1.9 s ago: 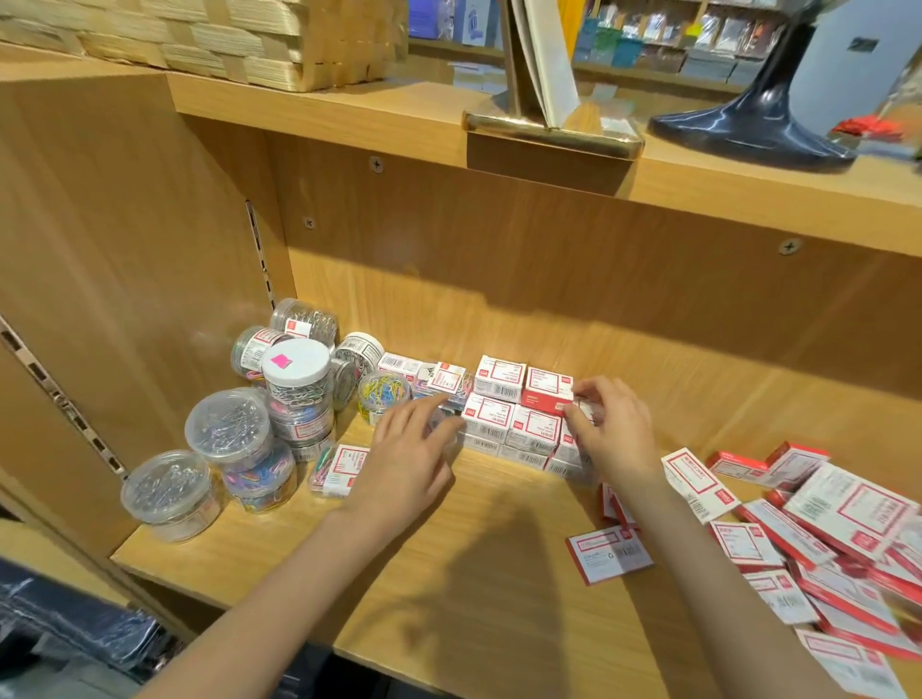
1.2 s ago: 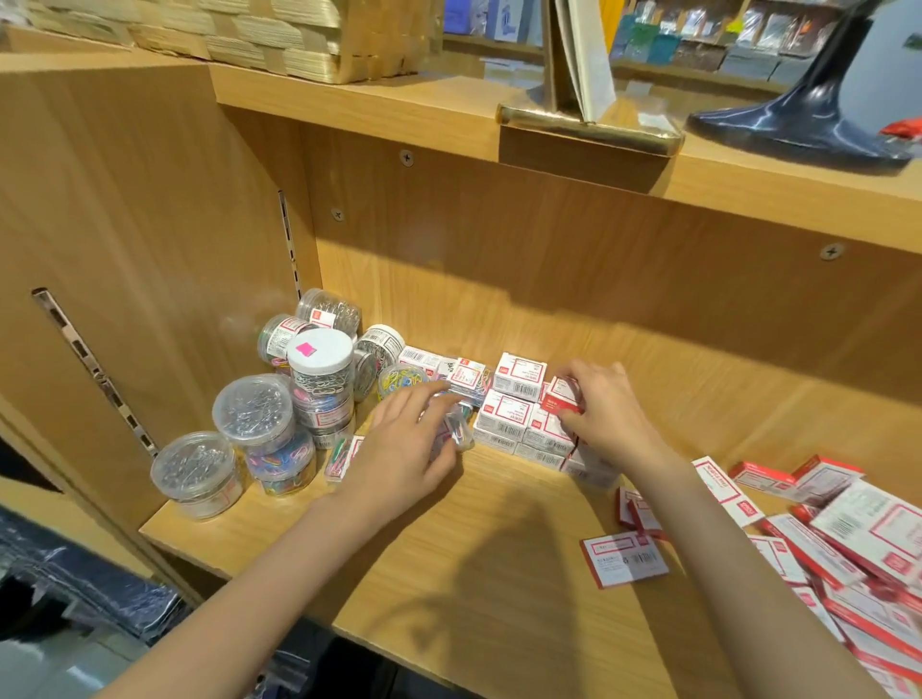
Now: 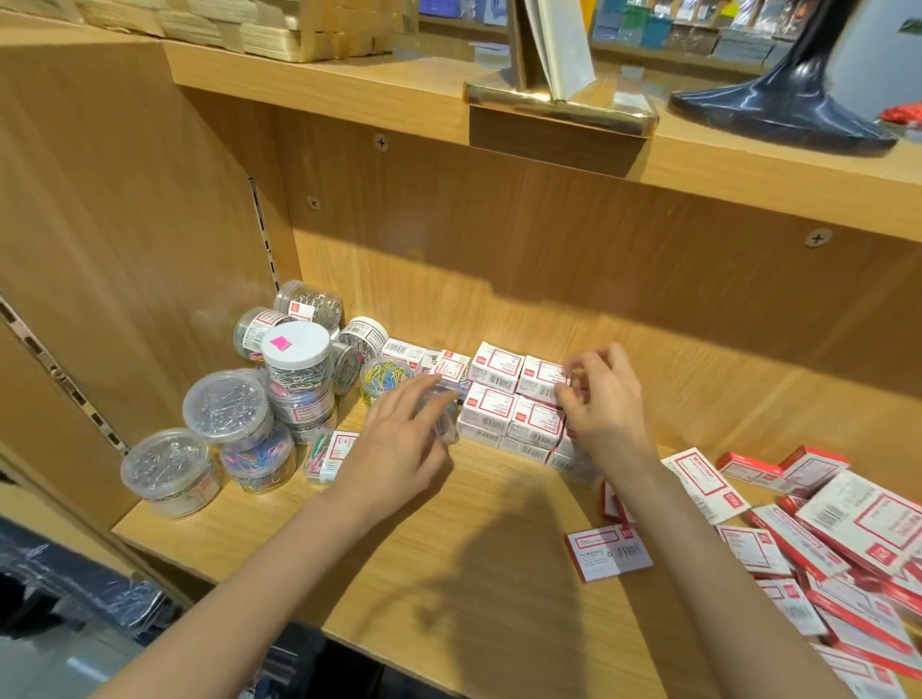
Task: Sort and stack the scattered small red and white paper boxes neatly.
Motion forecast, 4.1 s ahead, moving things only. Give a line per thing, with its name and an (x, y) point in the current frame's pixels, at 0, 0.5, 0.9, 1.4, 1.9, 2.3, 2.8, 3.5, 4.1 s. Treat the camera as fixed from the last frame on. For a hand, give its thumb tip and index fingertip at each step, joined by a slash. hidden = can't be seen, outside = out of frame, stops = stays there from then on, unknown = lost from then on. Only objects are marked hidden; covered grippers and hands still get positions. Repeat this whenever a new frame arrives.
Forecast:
small red and white paper box: (405, 353) (405, 353) (405, 353) (405, 353) (405, 353) (393, 356) (542, 343) (603, 401) (576, 392)
clear rectangular paper clip box: (333, 455) (356, 463) (362, 458) (323, 463) stops
clear rectangular paper clip box: (444, 418) (410, 438) (433, 469) (423, 471) (407, 463) stops
clear rectangular paper clip box: (448, 369) (448, 369) (439, 372) (431, 372) stops
left hand: (440, 437)/(454, 398) (382, 472)/(372, 435) (383, 463)/(381, 422) (414, 493)/(408, 448) (410, 449)/(392, 377) (383, 436)/(375, 404) (426, 419)/(433, 386) (505, 423)/(489, 351) (492, 416)/(480, 344)
right hand: (558, 378)/(563, 366) (406, 455)/(411, 410) (430, 381)/(431, 348) (444, 389)/(430, 352) (422, 391)/(413, 361) (410, 356)/(406, 349) (556, 335)/(545, 329) (608, 423)/(613, 391) (586, 409)/(594, 375)

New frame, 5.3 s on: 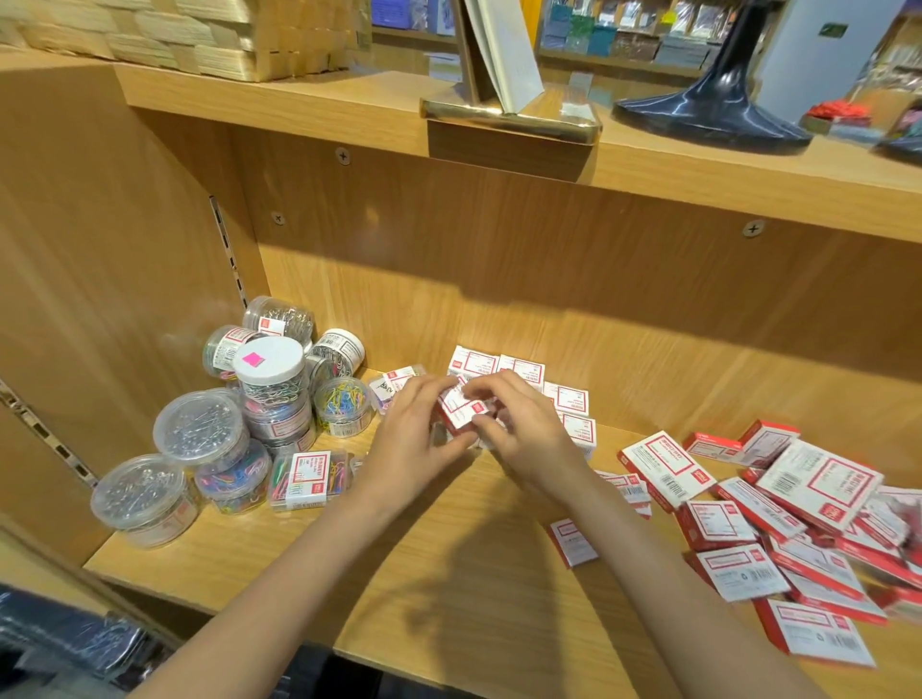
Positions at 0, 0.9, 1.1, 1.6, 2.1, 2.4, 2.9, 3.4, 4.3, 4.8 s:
small red and white paper box: (521, 372) (521, 372) (521, 372) (521, 372) (521, 372) (521, 372) (521, 372) (531, 351) (473, 345) (473, 345)
small red and white paper box: (578, 432) (578, 432) (578, 432) (578, 432) (565, 431) (579, 404) (516, 403) stops
small red and white paper box: (562, 452) (562, 452) (562, 452) (562, 452) (562, 452) (562, 452) (562, 452) (562, 452) (558, 463) (536, 358)
left hand: (470, 432)/(457, 378) (436, 412)/(436, 372) (485, 419)/(455, 341) (487, 411)/(467, 359) (499, 416)/(487, 363) (496, 418)/(484, 366) (501, 418)/(501, 364) (493, 410)/(449, 338) (474, 429)/(473, 387) (464, 430)/(474, 389)
right hand: (478, 415)/(465, 395) (482, 409)/(482, 384) (569, 388)/(564, 366) (584, 422)/(567, 391) (560, 455)/(566, 410) (569, 423)/(572, 397) (575, 426)/(571, 392) (527, 369)/(546, 350) (550, 480)/(560, 455) (516, 373)/(539, 350)

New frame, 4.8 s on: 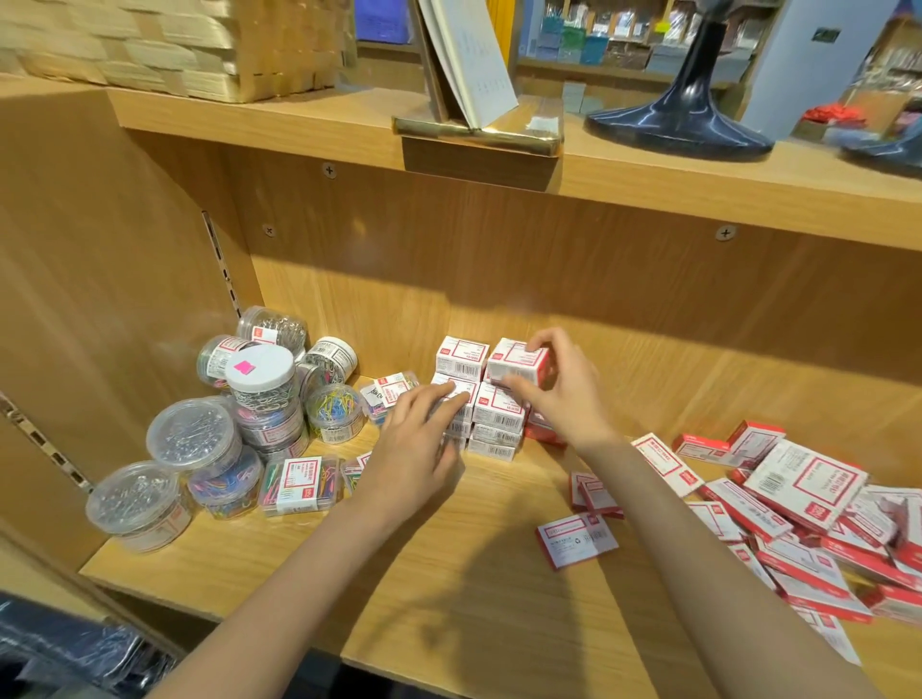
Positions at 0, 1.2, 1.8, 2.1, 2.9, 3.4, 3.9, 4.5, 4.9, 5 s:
small red and white paper box: (543, 428) (494, 377) (455, 378) (435, 379) stops
clear rectangular paper clip box: (357, 468) (357, 468) (357, 468) (357, 468) (357, 468) (357, 468) (357, 468) (391, 480) (431, 479) (431, 479)
clear rectangular paper clip box: (389, 392) (389, 392) (389, 394) (368, 402) (394, 400) (408, 393) stops
left hand: (451, 435)/(462, 394) (427, 424)/(420, 368) (364, 463)/(372, 436) (354, 484)/(345, 467) (373, 430)/(381, 395) (394, 419)/(405, 380) (374, 417)/(374, 392) (356, 446)/(367, 418) (401, 402)/(407, 358) (404, 403)/(391, 364)
right hand: (502, 378)/(523, 354) (496, 391)/(502, 370) (415, 393)/(413, 384) (378, 402)/(356, 373) (449, 405)/(450, 367) (450, 426)/(449, 366) (441, 413)/(446, 356) (410, 507)/(414, 469) (443, 421)/(428, 375) (450, 418)/(427, 371)

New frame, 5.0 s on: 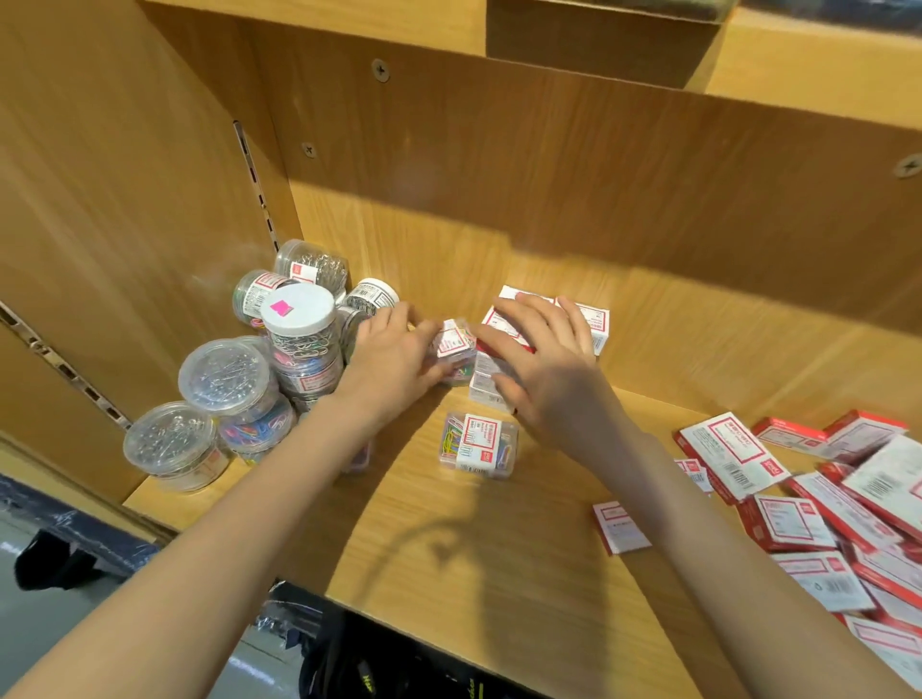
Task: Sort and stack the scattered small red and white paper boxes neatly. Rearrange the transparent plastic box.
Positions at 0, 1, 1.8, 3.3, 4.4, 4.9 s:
clear rectangular paper clip box: (316, 435) (316, 435) (316, 435) (316, 435) (411, 346) (459, 309)
clear rectangular paper clip box: (478, 444) (475, 449) (424, 388) (460, 328) stops
clear rectangular paper clip box: (452, 342) (426, 406) (399, 415) (454, 349) stops
left hand: (451, 357)/(438, 313) (429, 432)/(436, 366) (413, 442)/(376, 367) (444, 368)/(439, 334) (417, 389)/(384, 325) (404, 367)/(396, 317)
right hand: (502, 379)/(481, 324) (480, 481)/(466, 432) (454, 413)/(433, 384) (520, 386)/(484, 320) (452, 349)/(435, 329) (474, 305)/(466, 296)

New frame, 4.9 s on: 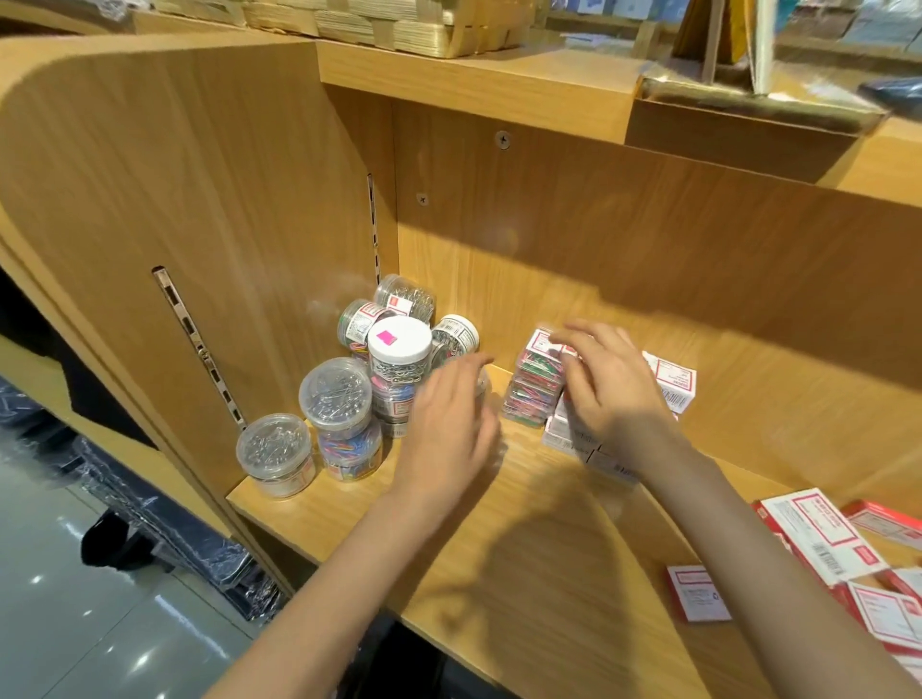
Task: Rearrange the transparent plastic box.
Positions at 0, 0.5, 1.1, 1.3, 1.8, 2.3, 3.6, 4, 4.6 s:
small clear jar of yellow and colored clips: hidden (455, 411) (539, 497) stops
white-lidded clip jar with pink sticker: (399, 349) (396, 344) (376, 345) (363, 348) (363, 347) (365, 354) (374, 363) (375, 363) (401, 378)
white-lidded clip jar with pink sticker: (435, 358) (435, 358) (431, 354) (419, 352) (448, 391) (466, 429) hidden (492, 451) (492, 451)
clip jar with plain white lid: (454, 337) (454, 337) (454, 337) (454, 337) (454, 337) (454, 337) (455, 462) (455, 477) (457, 478)
small clear jar of colored clips: (398, 391) (398, 391) (398, 391) (398, 391) (398, 391) (398, 391) (398, 391) (398, 391) (451, 365)
left hand: (489, 403)/(488, 355) (380, 398)/(391, 342) (376, 388)/(366, 344) (373, 393)/(345, 352) (375, 381)/(343, 350) (391, 396)/(353, 345) (392, 393)/(355, 350) (388, 396)/(356, 348) (374, 390)/(354, 367)
right hand: (564, 352)/(552, 342) (464, 427)/(446, 394) (431, 375)/(427, 325) (432, 381)/(408, 321) (447, 407)/(452, 375) (501, 440)/(479, 443) (443, 491)/(456, 436) (448, 464)/(455, 426) (449, 381)/(449, 349)

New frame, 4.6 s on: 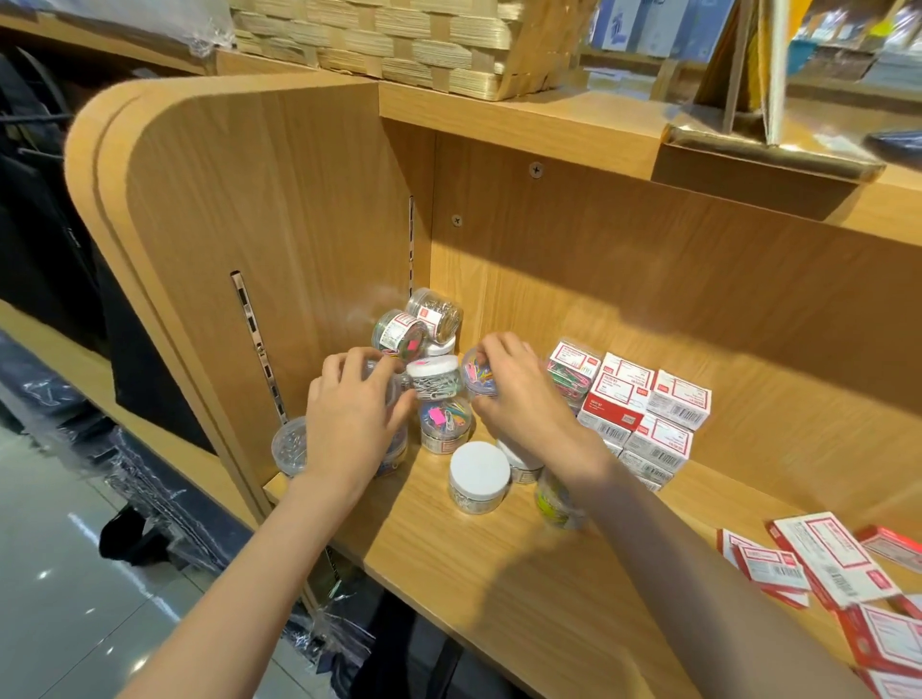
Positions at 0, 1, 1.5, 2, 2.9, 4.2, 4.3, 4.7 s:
white-lidded clip jar with pink sticker: (520, 460) (520, 460) (520, 460) (520, 460) (519, 447) (448, 394) stops
small clear jar of colored clips: (480, 373) (498, 384) hidden hidden (495, 384) stops
clear jar of colored clips with pink sticker: (445, 425) (445, 425) (459, 397) (481, 381) (512, 358) stops
small clear jar of silver clips: (434, 314) (434, 314) (434, 314) (434, 314) (434, 314) (441, 302) (464, 299) (514, 408)
left hand: (405, 394)/(388, 371) (406, 404)/(386, 373) (397, 410)/(393, 344) (412, 404)/(374, 353) (397, 409)/(376, 355) (393, 390)/(371, 345) stops
right hand: (475, 389)/(477, 359) (508, 390)/(503, 383) (449, 402)/(469, 380) (468, 366)/(469, 334) (514, 467)/(506, 429) (437, 321)/(442, 283) (455, 320)/(466, 271) (508, 426)/(494, 363)

